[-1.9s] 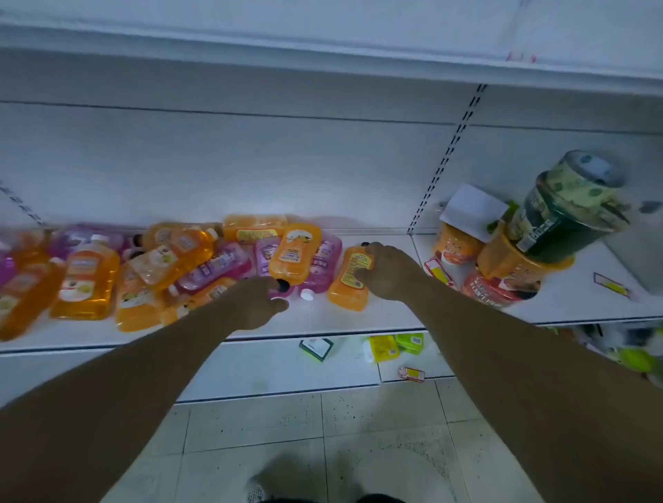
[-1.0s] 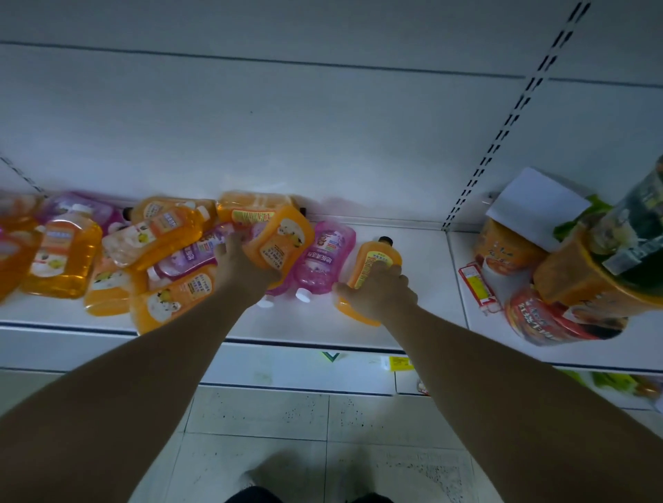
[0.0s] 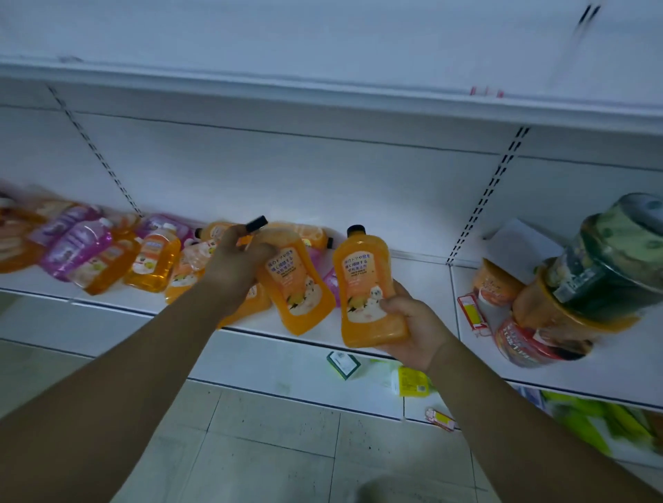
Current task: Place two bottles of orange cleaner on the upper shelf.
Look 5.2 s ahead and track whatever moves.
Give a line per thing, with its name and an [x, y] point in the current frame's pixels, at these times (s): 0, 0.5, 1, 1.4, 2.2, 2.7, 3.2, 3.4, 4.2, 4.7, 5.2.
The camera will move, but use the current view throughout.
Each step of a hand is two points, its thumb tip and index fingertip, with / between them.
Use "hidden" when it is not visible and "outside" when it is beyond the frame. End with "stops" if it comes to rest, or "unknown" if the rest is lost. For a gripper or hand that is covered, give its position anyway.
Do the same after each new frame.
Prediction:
orange cleaner bottle with black cap: [291, 282] [112, 295] outside outside outside outside outside outside outside outside outside
orange cleaner bottle with black cap: [366, 289] [218, 312] outside outside outside outside outside outside outside outside outside
left hand: [278, 244]/[263, 225] [80, 209]/[120, 204] outside unknown
right hand: [369, 311]/[359, 278] [213, 303]/[226, 282] outside outside outside outside outside outside outside outside outside

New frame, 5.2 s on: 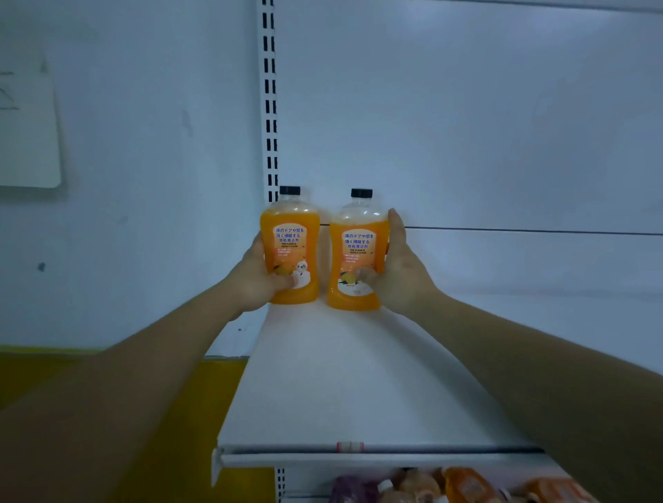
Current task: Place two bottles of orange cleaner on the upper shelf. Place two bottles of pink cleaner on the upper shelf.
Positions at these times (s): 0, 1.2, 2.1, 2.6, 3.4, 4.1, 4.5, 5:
orange cleaner bottle with black cap: [357, 253] [357, 231] stops
left hand: [303, 275]/[288, 233] [444, 325]/[439, 266] outside outside outside outside outside outside
right hand: [354, 267]/[392, 208] [477, 278]/[494, 238] outside outside outside outside outside outside

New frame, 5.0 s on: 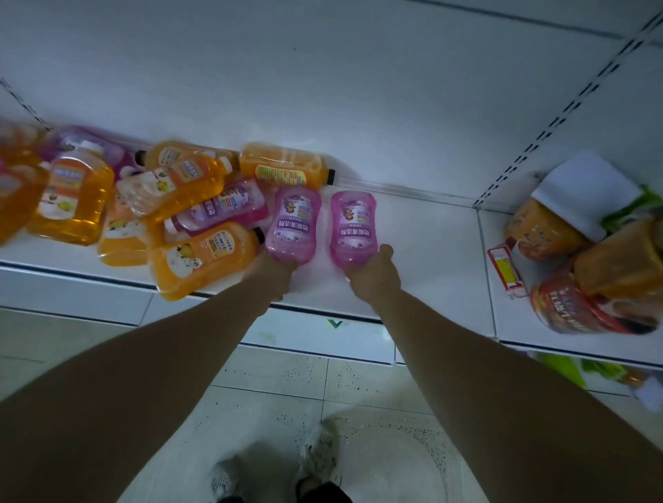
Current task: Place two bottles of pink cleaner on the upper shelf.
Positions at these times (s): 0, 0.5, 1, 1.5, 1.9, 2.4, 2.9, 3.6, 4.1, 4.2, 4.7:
pink cleaner bottle with white cap: [293, 226] [306, 265] [310, 266] [258, 282] outside hidden hidden hidden hidden hidden hidden
pink cleaner bottle with white cap: [353, 229] [378, 257] [383, 263] [352, 274] [134, 182] hidden hidden hidden hidden hidden outside
left hand: [297, 258]/[285, 262] [304, 230]/[288, 219] [325, 289]/[306, 233] [251, 274]/[243, 252] outside unknown
right hand: [346, 268]/[376, 254] [406, 226]/[407, 211] [374, 267]/[407, 228] [341, 276]/[379, 240] unknown

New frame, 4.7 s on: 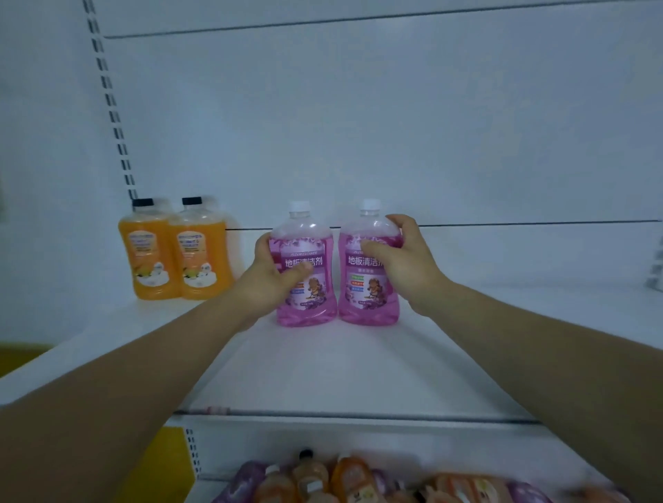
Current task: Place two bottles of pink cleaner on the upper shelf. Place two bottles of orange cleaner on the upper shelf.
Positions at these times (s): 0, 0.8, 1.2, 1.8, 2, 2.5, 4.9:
pink cleaner bottle with white cap: [304, 267] [331, 251] [335, 248] stops
pink cleaner bottle with white cap: [370, 265] [384, 248] [386, 248] [399, 257] stops
left hand: [310, 262]/[283, 232] [335, 276]/[314, 240] [348, 293]/[321, 259] [429, 319]/[416, 276] [581, 414]/[553, 341] outside outside
right hand: [361, 242]/[380, 218] [386, 249]/[398, 203] [380, 257]/[409, 200] [479, 269]/[499, 238] [617, 331]/[639, 299] outside outside

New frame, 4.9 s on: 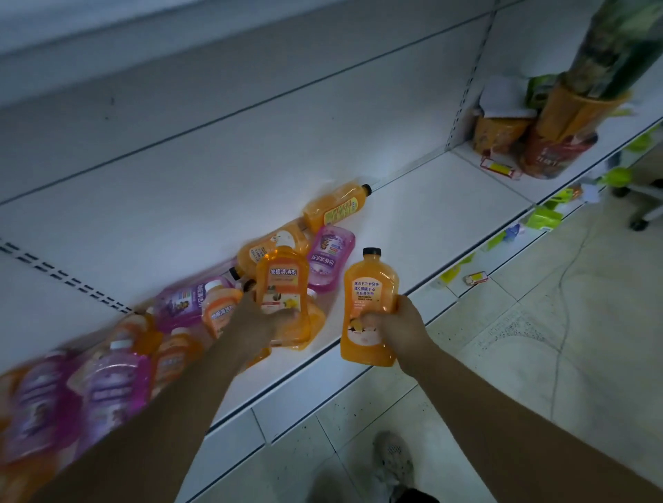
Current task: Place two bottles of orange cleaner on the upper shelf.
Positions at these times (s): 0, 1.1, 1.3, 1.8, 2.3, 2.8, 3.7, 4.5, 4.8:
orange cleaner bottle with white cap: [282, 296] outside hidden hidden hidden hidden hidden hidden hidden
left hand: [297, 304]/[283, 293] outside unknown
right hand: [357, 319]/[368, 302] outside unknown

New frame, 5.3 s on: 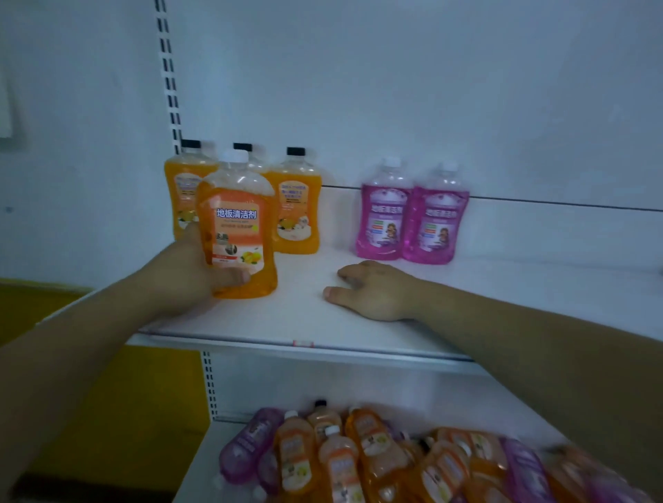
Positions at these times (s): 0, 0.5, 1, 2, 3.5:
orange cleaner bottle with white cap: [237, 228] [472, 248] [647, 251] [631, 233] outside
left hand: [263, 275]/[237, 224] [470, 297]/[439, 240] [626, 292]/[583, 246] [622, 262]/[572, 239] outside
right hand: [322, 287]/[338, 268] [560, 316]/[548, 293] outside/[662, 309] outside/[657, 308] outside

